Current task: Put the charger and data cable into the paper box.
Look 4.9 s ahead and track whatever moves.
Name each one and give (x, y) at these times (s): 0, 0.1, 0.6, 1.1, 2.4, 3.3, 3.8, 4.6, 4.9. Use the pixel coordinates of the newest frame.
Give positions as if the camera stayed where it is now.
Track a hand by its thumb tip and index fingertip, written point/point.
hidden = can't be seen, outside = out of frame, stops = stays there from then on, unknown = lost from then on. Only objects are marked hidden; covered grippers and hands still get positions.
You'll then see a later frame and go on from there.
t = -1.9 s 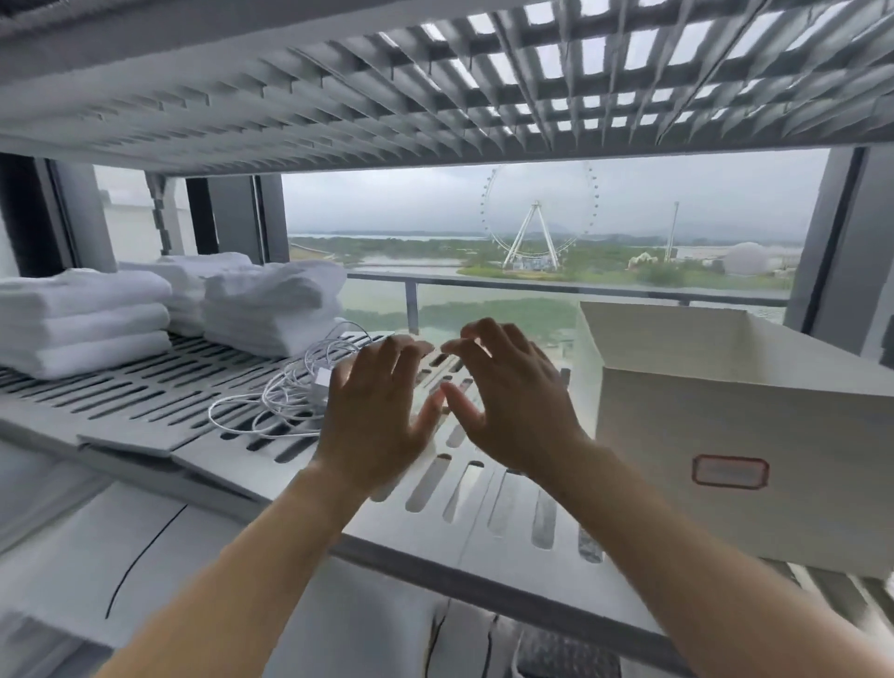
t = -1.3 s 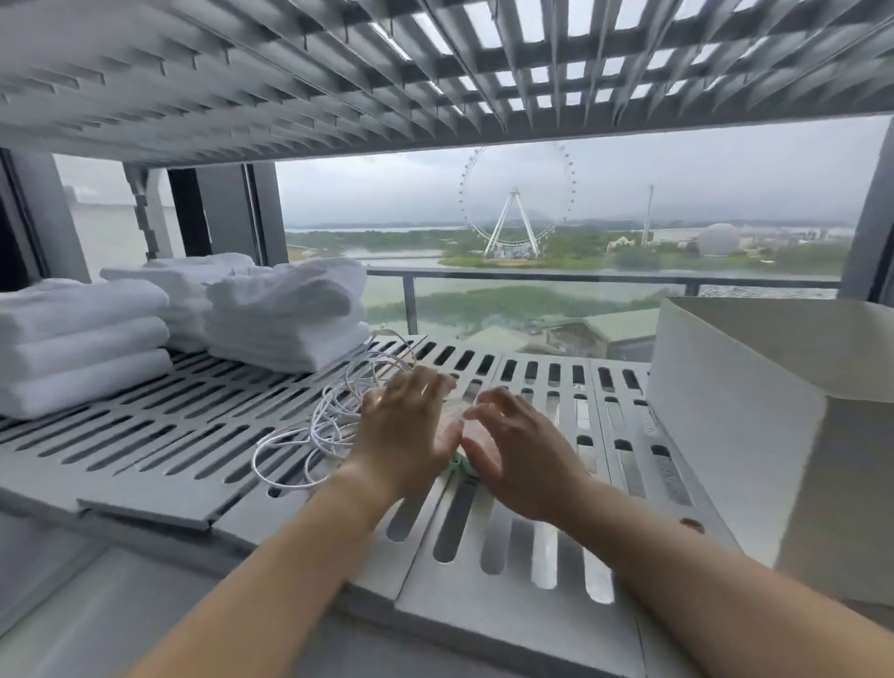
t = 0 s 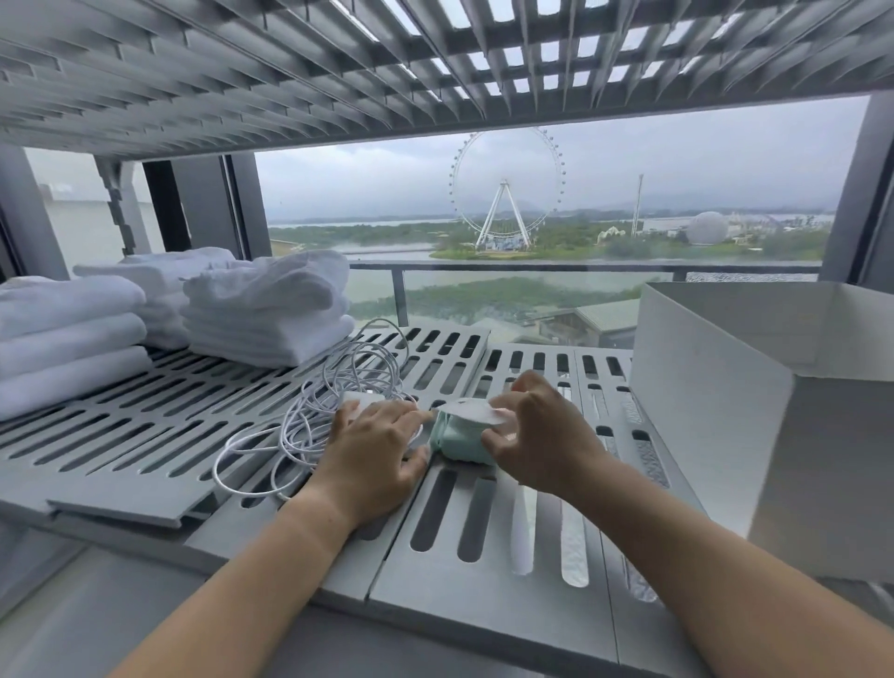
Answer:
white paper box with red-bordered label: (775, 419) (775, 419) (775, 419) (775, 419) (775, 419) (775, 419) (775, 419) (760, 428) (760, 393)
small mint-green case: (461, 438) (461, 438) (483, 434) (488, 420) (503, 385) (778, 275) (818, 277) outside outside
small flat whitish packet: (474, 412) (486, 411) (519, 405) (517, 416) (536, 391) (873, 276) (890, 335) hidden hidden
left hand: (428, 440)/(437, 406) (433, 438)/(439, 408) (504, 463)/(500, 410) (505, 436)/(505, 393) (497, 399)/(535, 369) (769, 298)/(836, 227) (812, 290)/(871, 236) outside outside
right hand: (483, 426)/(490, 403) (490, 409)/(495, 395) (528, 405)/(522, 406) (541, 437)/(527, 431) (562, 378)/(542, 378) (878, 269)/(862, 273) outside outside outside

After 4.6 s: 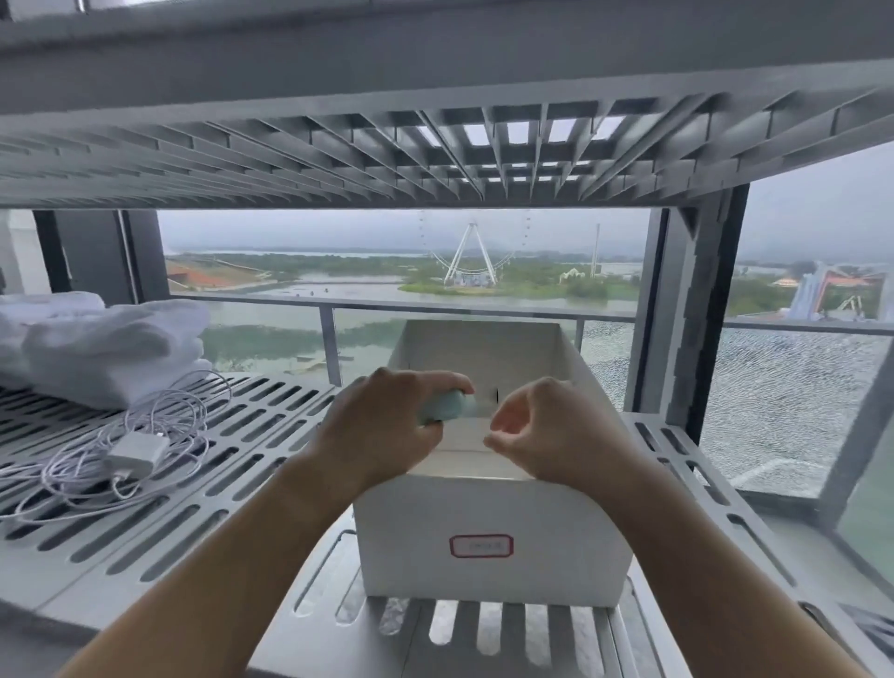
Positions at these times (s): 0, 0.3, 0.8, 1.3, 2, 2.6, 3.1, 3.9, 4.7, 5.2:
white paper box with red-bordered label: (489, 468) (482, 442) (476, 428) (476, 427) (468, 425) (496, 449) stops
white charger with coiled cable: (128, 454) (128, 454) (128, 454) (128, 454) (128, 454) (128, 454) (128, 454) (133, 458) (98, 477) (110, 416)
small mint-green case: (447, 405) (452, 455) (452, 478) (452, 511) (453, 499) hidden hidden hidden hidden hidden
left hand: (438, 418)/(475, 383) (441, 462)/(487, 417) (442, 491)/(478, 454) (435, 508)/(472, 484) (477, 461)/(491, 449) (395, 417)/(408, 419) (196, 422)/(206, 422) (140, 473)/(146, 413) (103, 507)/(136, 457) (134, 444)/(144, 376)
right hand: (482, 433)/(489, 432) (492, 473)/(495, 478) (507, 469)/(501, 476) (520, 476)/(511, 488) (520, 445)/(509, 456) (445, 411)/(444, 412) (208, 403)/(205, 399) (159, 471)/(146, 420) (105, 505)/(127, 442) (136, 447)/(139, 378)

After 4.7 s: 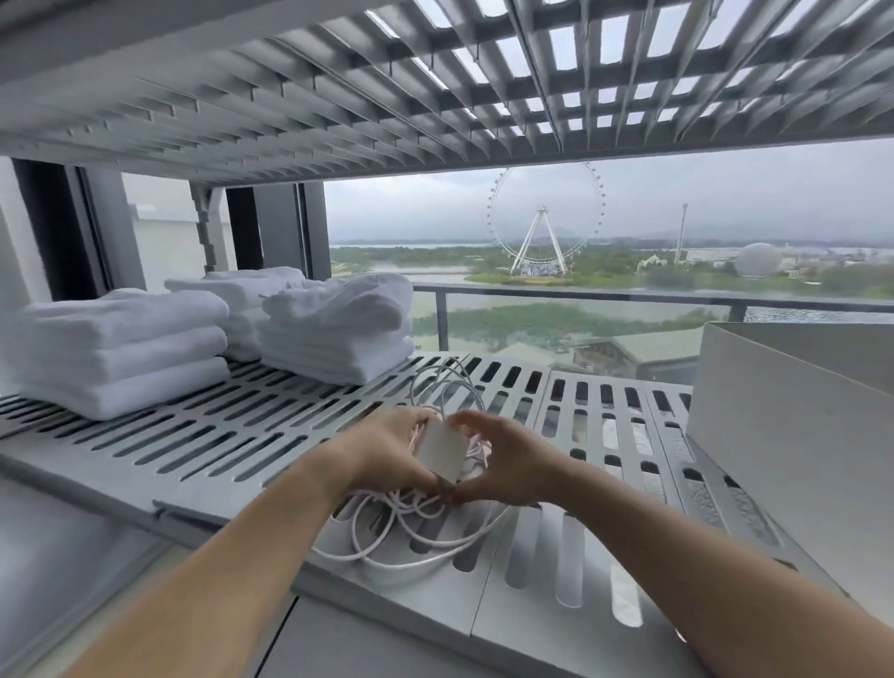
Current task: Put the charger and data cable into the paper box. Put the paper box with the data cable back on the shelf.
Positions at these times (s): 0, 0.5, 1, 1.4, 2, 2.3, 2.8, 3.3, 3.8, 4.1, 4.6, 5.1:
white paper box with red-bordered label: (803, 440) (803, 440) (803, 440) (803, 440) (803, 440) (803, 440) (803, 440) (803, 440) (803, 440) (832, 479) (792, 462) (691, 436)
white charger with coiled cable: (439, 461) (526, 393) outside outside outside outside outside stops
left hand: (449, 497)/(455, 440) (516, 427)/(511, 344) outside/(872, 221) outside outside outside outside outside outside outside outside outside
right hand: (441, 494)/(437, 422) (512, 430)/(502, 346) outside/(874, 237) outside outside outside outside outside outside outside outside outside

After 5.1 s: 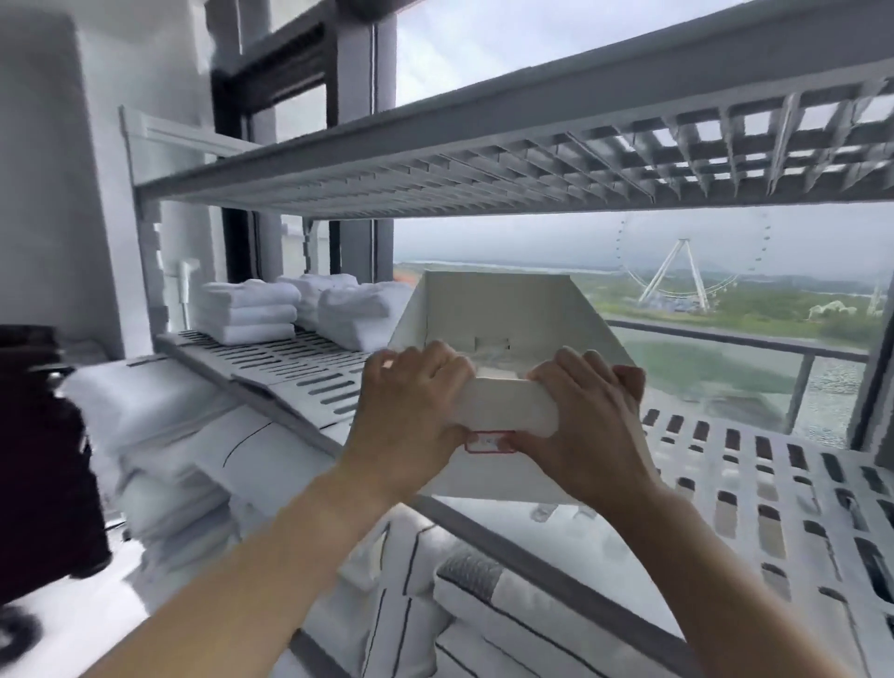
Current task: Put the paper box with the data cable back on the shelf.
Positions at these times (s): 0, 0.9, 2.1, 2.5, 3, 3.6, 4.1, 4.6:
white paper box with red-bordered label: (500, 391) outside hidden hidden hidden hidden hidden hidden
left hand: (462, 437)/(459, 382) outside unknown
right hand: (500, 445)/(530, 393) outside unknown

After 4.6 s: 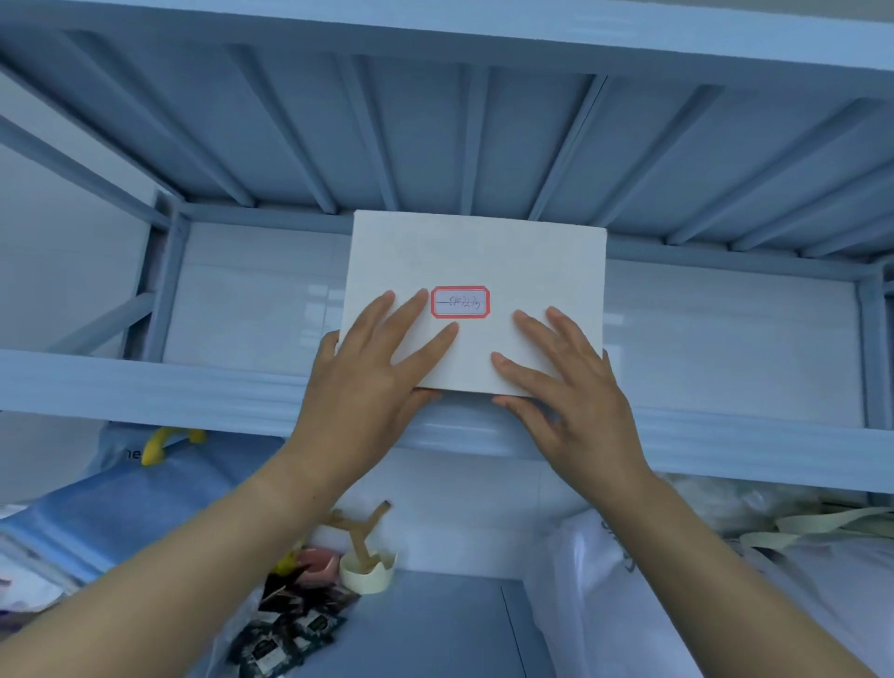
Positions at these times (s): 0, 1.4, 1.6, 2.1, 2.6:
white paper box with red-bordered label: (472, 305) (90, 284) (85, 284) (71, 285) outside
left hand: (426, 391)/(442, 327) (55, 346)/(79, 315) (64, 339)/(82, 301) (56, 319)/(67, 292) outside
right hand: (500, 389)/(494, 354) (96, 358)/(105, 311) (72, 347)/(105, 297) (92, 335)/(74, 310) (30, 318)/outside

